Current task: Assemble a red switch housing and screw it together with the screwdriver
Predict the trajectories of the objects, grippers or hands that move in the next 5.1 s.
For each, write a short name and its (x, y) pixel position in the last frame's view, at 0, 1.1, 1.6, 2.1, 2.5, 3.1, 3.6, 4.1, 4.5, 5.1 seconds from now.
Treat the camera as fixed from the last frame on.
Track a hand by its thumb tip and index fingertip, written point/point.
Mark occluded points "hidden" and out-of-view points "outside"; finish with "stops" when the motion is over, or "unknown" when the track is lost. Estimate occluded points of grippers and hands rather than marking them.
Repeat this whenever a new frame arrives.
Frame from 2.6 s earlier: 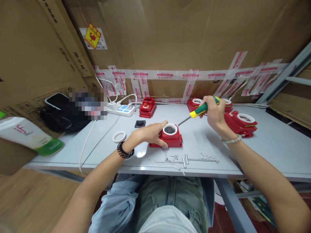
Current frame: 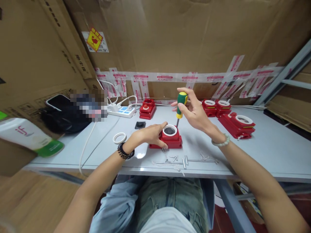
green and yellow screwdriver: (180, 109) (183, 110) (182, 110) (180, 111) (180, 110) (181, 110) (182, 109) (181, 111) (182, 111) (180, 134)
left hand: (168, 149)/(166, 131) (174, 143)/(170, 129) stops
right hand: (177, 105)/(176, 91) (176, 105)/(180, 96) (174, 104)/(179, 97) (173, 103)/(177, 96) (172, 105)/(178, 97) (173, 106)/(178, 96) (173, 106)/(182, 95) (176, 111)/(177, 97) (175, 107)/(180, 99) (173, 130)/(178, 122)

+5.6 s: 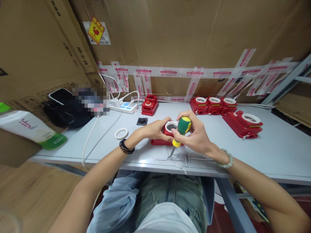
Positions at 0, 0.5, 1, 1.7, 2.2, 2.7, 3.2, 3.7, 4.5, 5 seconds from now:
green and yellow screwdriver: (179, 136) (181, 134) (207, 112) (199, 115) (191, 116) (189, 116) stops
long silver screw: (171, 158) (171, 156) (181, 136) (182, 136) (182, 136) (181, 136) hidden hidden hidden hidden
right hand: (172, 130)/(178, 122) (175, 128)/(182, 120) (201, 102)/(214, 97) (193, 108)/(202, 101) (181, 112)/(187, 100) (181, 110)/(187, 98) (184, 114)/(183, 96) (181, 117)/(185, 96) (185, 119)/(185, 94) (184, 120)/(184, 94)

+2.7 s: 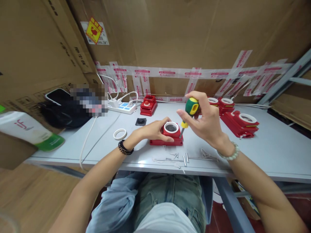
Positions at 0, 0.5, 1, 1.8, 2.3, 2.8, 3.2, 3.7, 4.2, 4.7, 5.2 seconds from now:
green and yellow screwdriver: (188, 116) (187, 116) (186, 116) (187, 117) (186, 117) (188, 117) (190, 116) (190, 118) (188, 115) (198, 109) (183, 120)
red switch housing with white ring: (167, 135) (167, 135) (167, 135) (167, 135) (167, 135) (167, 135) (167, 135) (167, 135) (169, 133) (174, 129) (174, 130)
left hand: (175, 142)/(172, 128) (175, 142)/(172, 128) (175, 142)/(173, 127) (175, 142)/(172, 128) (174, 142)/(173, 128) (174, 142)/(173, 127) (175, 142)/(172, 128) (174, 142)/(173, 127) (177, 138)/(172, 125) (167, 137)/(166, 123) (167, 137)/(167, 123)
right hand: (180, 111)/(186, 99) (183, 115)/(181, 97) (179, 118)/(184, 97) (184, 120)/(184, 95) (183, 120)/(182, 95) (184, 119)/(184, 98) (181, 114)/(188, 92) (178, 120)/(188, 105) (183, 110)/(186, 100) (191, 107)/(196, 94) (177, 116)/(186, 106)

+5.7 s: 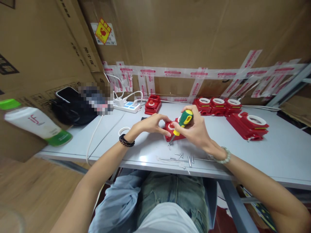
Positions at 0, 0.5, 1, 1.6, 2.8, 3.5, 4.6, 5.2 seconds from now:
green and yellow screwdriver: (181, 126) (190, 122) (187, 126) (186, 127) (184, 103) (183, 104) (182, 105) (171, 103)
long silver screw: (169, 147) (173, 145) (176, 151) (177, 152) (168, 123) (168, 123) (168, 124) hidden
right hand: (174, 124)/(182, 114) (183, 118)/(193, 107) (181, 121)/(188, 111) (180, 123)/(187, 112) (178, 98)/(188, 89) (178, 98)/(187, 89) (179, 100)/(185, 90) (169, 97)/(165, 90)

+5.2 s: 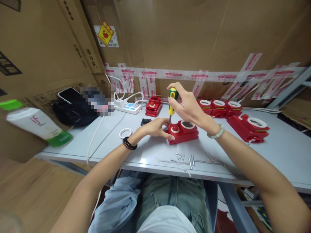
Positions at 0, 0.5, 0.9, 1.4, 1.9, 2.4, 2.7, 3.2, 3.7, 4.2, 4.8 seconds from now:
right hand: (170, 99)/(167, 92) (170, 100)/(165, 90) (172, 103)/(163, 91) (164, 101)/(162, 94) (165, 97)/(167, 93) (170, 99)/(168, 90) (167, 99)/(170, 95) (170, 102)/(168, 90) (169, 106)/(169, 99) (171, 110)/(164, 101) (171, 106)/(165, 96)

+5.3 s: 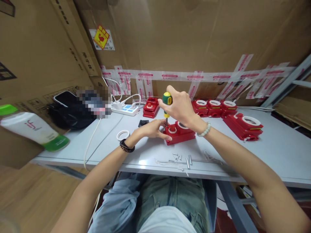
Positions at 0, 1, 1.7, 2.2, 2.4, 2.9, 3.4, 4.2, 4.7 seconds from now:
green and yellow screwdriver: (167, 108) (187, 109) (185, 127) (185, 128) (190, 122) (189, 117) (191, 116) (187, 118) (178, 116)
long silver screw: (174, 155) (174, 155) (174, 155) (172, 152) (174, 146) (170, 136) (170, 137) (171, 137) hidden
right hand: (161, 100)/(165, 98) (177, 103)/(181, 101) (180, 123)/(186, 119) (179, 125)/(186, 119) (184, 118)/(192, 112) (185, 111)/(193, 106) (187, 109)/(195, 105) (181, 113)/(188, 109) (170, 109)/(172, 102)

